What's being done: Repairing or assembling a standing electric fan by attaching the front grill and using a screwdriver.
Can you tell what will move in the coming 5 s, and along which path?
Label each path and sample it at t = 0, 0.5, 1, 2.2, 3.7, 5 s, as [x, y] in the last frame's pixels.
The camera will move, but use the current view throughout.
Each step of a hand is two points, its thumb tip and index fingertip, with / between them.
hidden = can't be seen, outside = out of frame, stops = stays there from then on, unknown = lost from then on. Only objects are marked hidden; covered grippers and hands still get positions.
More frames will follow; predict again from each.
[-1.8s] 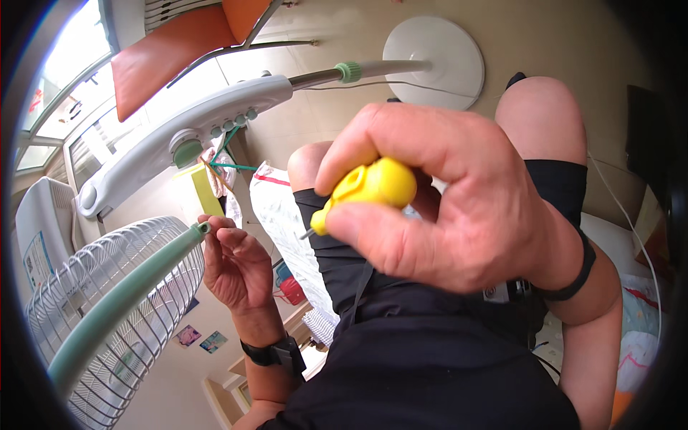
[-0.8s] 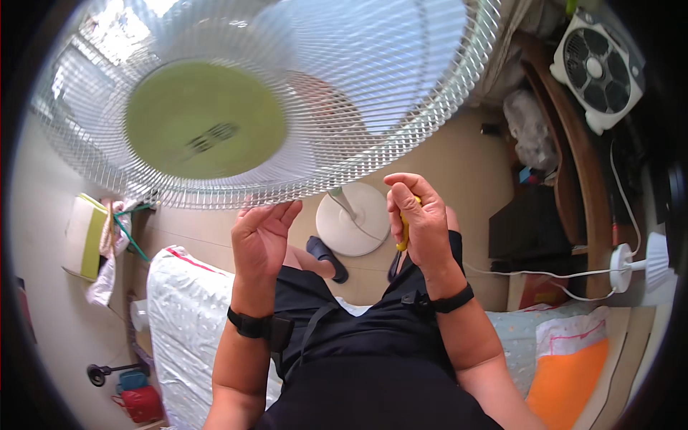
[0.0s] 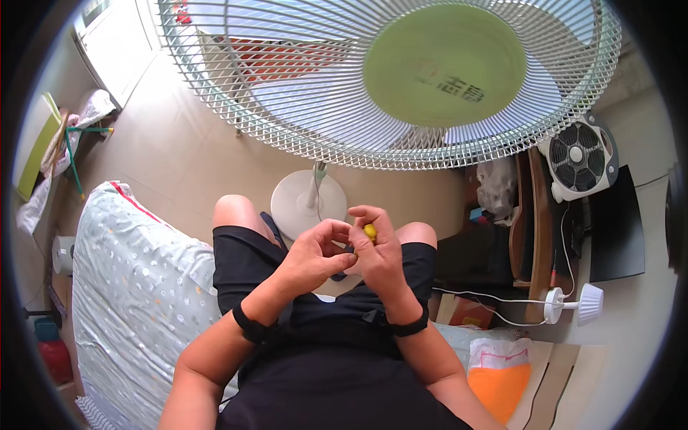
yellow screwdriver: [369, 232] [352, 241] [435, 226] [485, 186] [500, 198] [426, 267]
white wire front grille: [443, 67] [443, 67] [443, 67] [433, 36] [420, 35] [308, 248]
left hand: [351, 255]/[355, 233] [337, 259]/[341, 242] [249, 165]/[263, 148] [144, 50]/[187, 23] [138, 102]/[140, 126] [105, 258]/[135, 272]
right hand: [358, 229]/[354, 214] [340, 237]/[334, 225] [444, 189]/[440, 183] [517, 154]/[492, 132] [507, 153]/[499, 166] [430, 233]/[420, 247]

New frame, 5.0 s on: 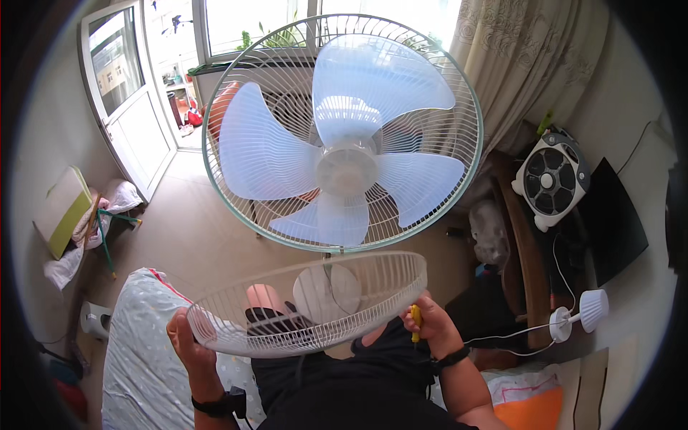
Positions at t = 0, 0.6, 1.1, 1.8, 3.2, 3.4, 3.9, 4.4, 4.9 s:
yellow screwdriver: [415, 321] [441, 320] [490, 259] [503, 125] [375, 300] [359, 296] [347, 297] [347, 303] [416, 274]
white wire front grille: [310, 310] [334, 292] [332, 290] [341, 341] [321, 346] [310, 333] [306, 326] [311, 326] [304, 362]
green plastic rim ring: [342, 134] [342, 134] [342, 134] [343, 136] [332, 306] [326, 315] [322, 318] [324, 312] [392, 292]
left hand: [177, 314]/[195, 327] [200, 253]/[215, 269] [218, 259]/[216, 288] [246, 279]/[241, 312] [217, 293]/[218, 325] [203, 287]/[207, 323] [203, 282]/[205, 319] [202, 277]/[204, 316] [216, 296]/[197, 320]
right hand: [413, 295]/[407, 308] [422, 306]/[421, 307] [473, 246]/[470, 246] [478, 112]/[478, 106] [354, 280]/[356, 289] [350, 273]/[345, 279] [337, 265]/[332, 269] [343, 280]/[338, 283] [407, 276]/[407, 274]

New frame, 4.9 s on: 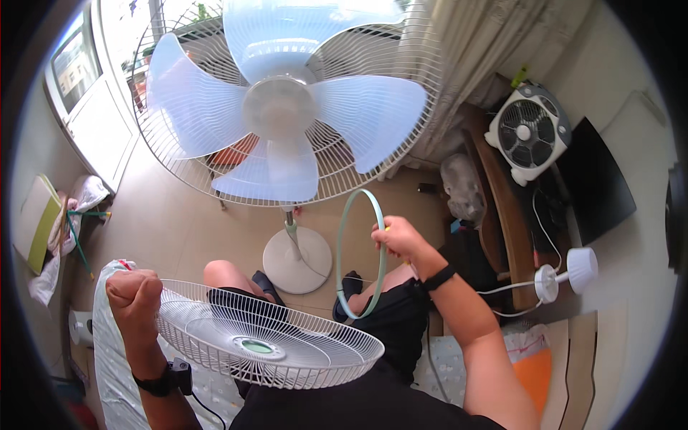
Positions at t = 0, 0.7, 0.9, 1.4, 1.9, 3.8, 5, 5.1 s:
yellow screwdriver: [385, 232] [437, 208] [467, 197] outside outside outside [433, 164] [440, 159]
white wire front grille: [258, 342] [276, 371] [284, 368] [274, 338] [256, 273] [265, 244] [230, 232] [225, 234]
green plastic rim ring: [361, 254] [399, 235] [385, 231] [329, 129] [304, 82] [289, 89] [286, 105] [282, 99]
left hand: [154, 275]/[142, 305] [145, 300]/[146, 328] [157, 299]/[152, 330] [161, 248]/[155, 264] [182, 207]/[175, 207] [199, 193]/[203, 199] [162, 164]/[162, 183] [159, 161]/[158, 182]
right hand: [375, 235]/[374, 234] [427, 216]/[423, 196] [444, 203]/[436, 178] outside outside outside [412, 144]/[412, 142] [416, 137]/[415, 137]

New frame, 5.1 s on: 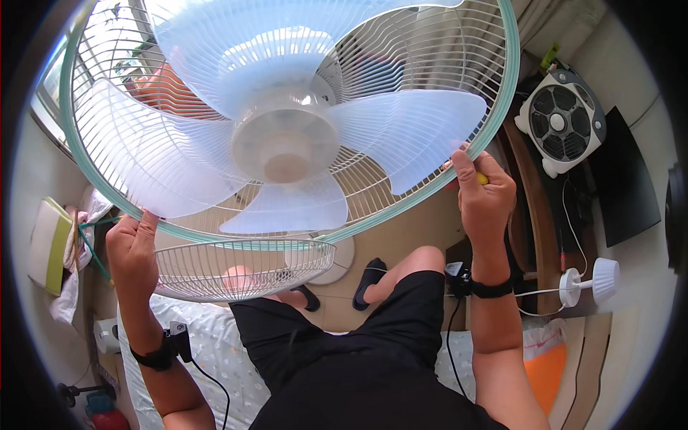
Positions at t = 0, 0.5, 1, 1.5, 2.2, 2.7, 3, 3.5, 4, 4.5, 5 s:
yellow screwdriver: [482, 178] [497, 154] [522, 39] outside [521, 40] [528, 69] [531, 75] [496, 135] [460, 179] [438, 202] [409, 218]
white wire front grille: [242, 271] [242, 266] [236, 270] [235, 265] [235, 268] [231, 270] [235, 269] [254, 275] [274, 278] [294, 288] [302, 286]
green plastic rim ring: [288, 97] [285, 73] [274, 77] [273, 70] [269, 75] [273, 68] [282, 77] [280, 96] [298, 112] [315, 117] [331, 125]
left hand: [153, 205]/[159, 223] [153, 200]/[157, 226] [157, 203]/[163, 224] [157, 204]/[165, 218] [163, 208]/[166, 224] [161, 203]/[166, 219] [163, 201]/[164, 223] [181, 218]/[181, 240] [193, 221]/[200, 220] [222, 231]/[226, 232] [244, 235]/[244, 235]
right hand: [456, 153]/[452, 147] [476, 123]/[467, 122] [472, 11]/outside outside outside [493, 42]/[487, 25] [500, 48]/[494, 30] [476, 107]/[477, 90] [444, 159]/[445, 145] [425, 183]/[423, 172] [399, 198]/[397, 188]

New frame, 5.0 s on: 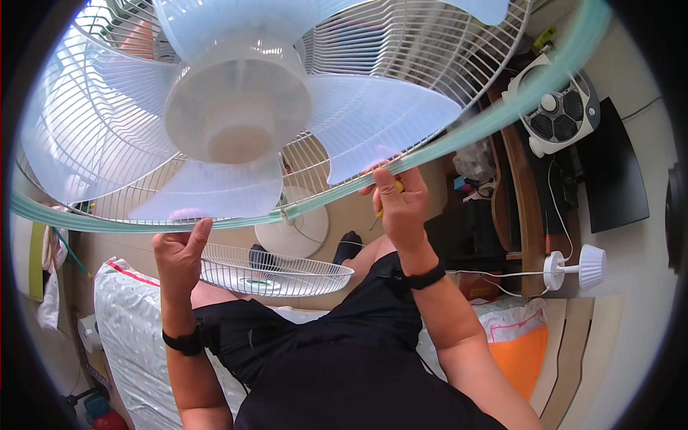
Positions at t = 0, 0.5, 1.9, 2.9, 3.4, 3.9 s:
yellow screwdriver: [391, 193] [397, 205] [545, 52] [522, 101] [523, 94] [515, 90]
white wire front grille: [272, 273] [271, 275] [214, 275] [184, 254] [205, 263] [214, 273]
green plastic rim ring: [301, 86] [277, 61] [233, 29] [248, 43] [247, 41] [253, 40]
left hand: [203, 219]/[204, 219] [177, 213]/[191, 226] [110, 204]/[132, 227] [94, 194]/[108, 206] [116, 206]/[126, 203] [126, 214]/[134, 216]
right hand: [380, 171]/[378, 160] [403, 150]/[387, 146] [509, 10]/outside [497, 63]/[492, 45] [499, 55]/[492, 36] [494, 56]/[493, 38]

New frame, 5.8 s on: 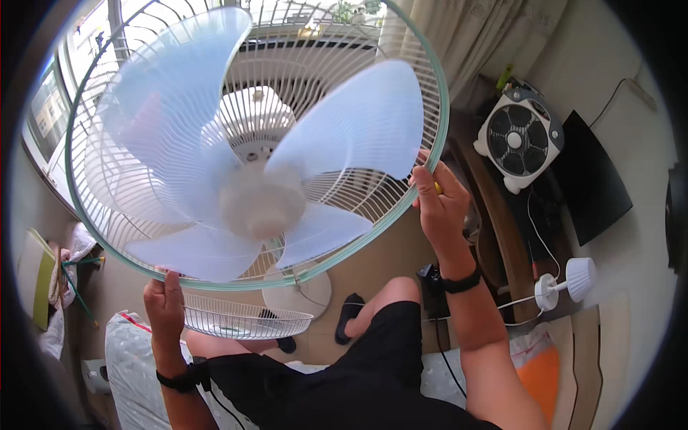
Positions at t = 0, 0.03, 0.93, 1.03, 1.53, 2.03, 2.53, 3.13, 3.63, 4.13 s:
yellow screwdriver: [436, 188] [437, 191] [376, 254] [371, 258] [365, 263] [366, 264] [365, 259] [345, 289] [333, 297] [334, 296]
white wire front grille: [245, 319] [246, 321] [282, 323] [287, 323] [284, 320] [289, 322] [288, 325] [292, 328] [287, 326] [293, 324]
green plastic rim ring: [258, 134] [258, 135] [259, 145] [260, 145] [257, 151] [254, 156] [261, 158] [257, 160] [253, 175] [242, 180]
left hand: [169, 272]/[178, 284] [171, 273]/[179, 284] [219, 276]/[225, 280] [224, 275]/[230, 280] [226, 275]/[231, 277] [226, 279]/[231, 282] [225, 278]/[232, 285] [228, 279]/[233, 287] [233, 279]/[236, 282] [237, 281]/[238, 282]
right hand: [418, 169]/[417, 152] [416, 173]/[415, 156] [368, 232]/[363, 227] [362, 236]/[358, 232] [358, 235]/[354, 230] [353, 240]/[350, 245] [346, 243]/[342, 249] [325, 250]/[316, 258] [310, 258]/[302, 267] [312, 260]/[306, 271]

